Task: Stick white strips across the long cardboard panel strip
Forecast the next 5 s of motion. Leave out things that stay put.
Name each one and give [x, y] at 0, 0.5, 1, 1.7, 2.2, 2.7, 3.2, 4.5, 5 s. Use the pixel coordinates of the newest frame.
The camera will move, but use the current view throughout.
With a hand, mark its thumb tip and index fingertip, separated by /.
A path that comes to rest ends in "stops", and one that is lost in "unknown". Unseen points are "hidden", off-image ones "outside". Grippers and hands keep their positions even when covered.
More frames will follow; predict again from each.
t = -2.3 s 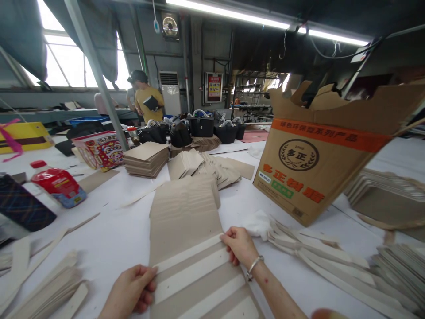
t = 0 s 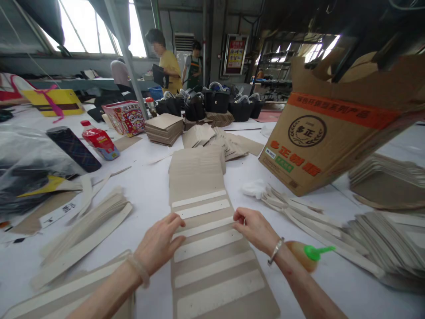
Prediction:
bunch of cardboard panels with white strips: [212, 253] [214, 262] [209, 249] [206, 231] [202, 213] [204, 236] [146, 313] hidden hidden
glue bottle with green nozzle: [303, 256] [303, 256] [303, 256] [303, 256] [303, 256] [303, 256] [303, 256] [303, 256] [293, 235]
left hand: [181, 234]/[184, 228] [196, 292]/[197, 274] [188, 265]/[191, 249] [185, 237]/[188, 219] [188, 211]/[185, 197] [182, 248]/[180, 238] outside/[95, 291] unknown
right hand: [236, 223]/[236, 223] [237, 268]/[233, 256] [234, 250]/[227, 239] [221, 225]/[215, 211] [211, 200]/[210, 192] [227, 227]/[222, 224] [190, 278]/[195, 272] unknown

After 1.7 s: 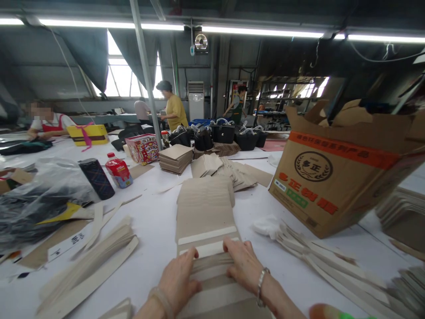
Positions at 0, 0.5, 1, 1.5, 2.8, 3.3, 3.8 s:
bunch of cardboard panels with white strips: [216, 279] [213, 256] [220, 280] outside hidden hidden hidden
glue bottle with green nozzle: [326, 314] [326, 314] [326, 314] [326, 314] [326, 314] [321, 294] [314, 255]
left hand: [192, 286]/[196, 262] [196, 251]/[193, 233] [191, 301]/[188, 286] outside unknown
right hand: [233, 273]/[226, 253] [221, 239]/[219, 228] [239, 276]/[233, 271] outside unknown

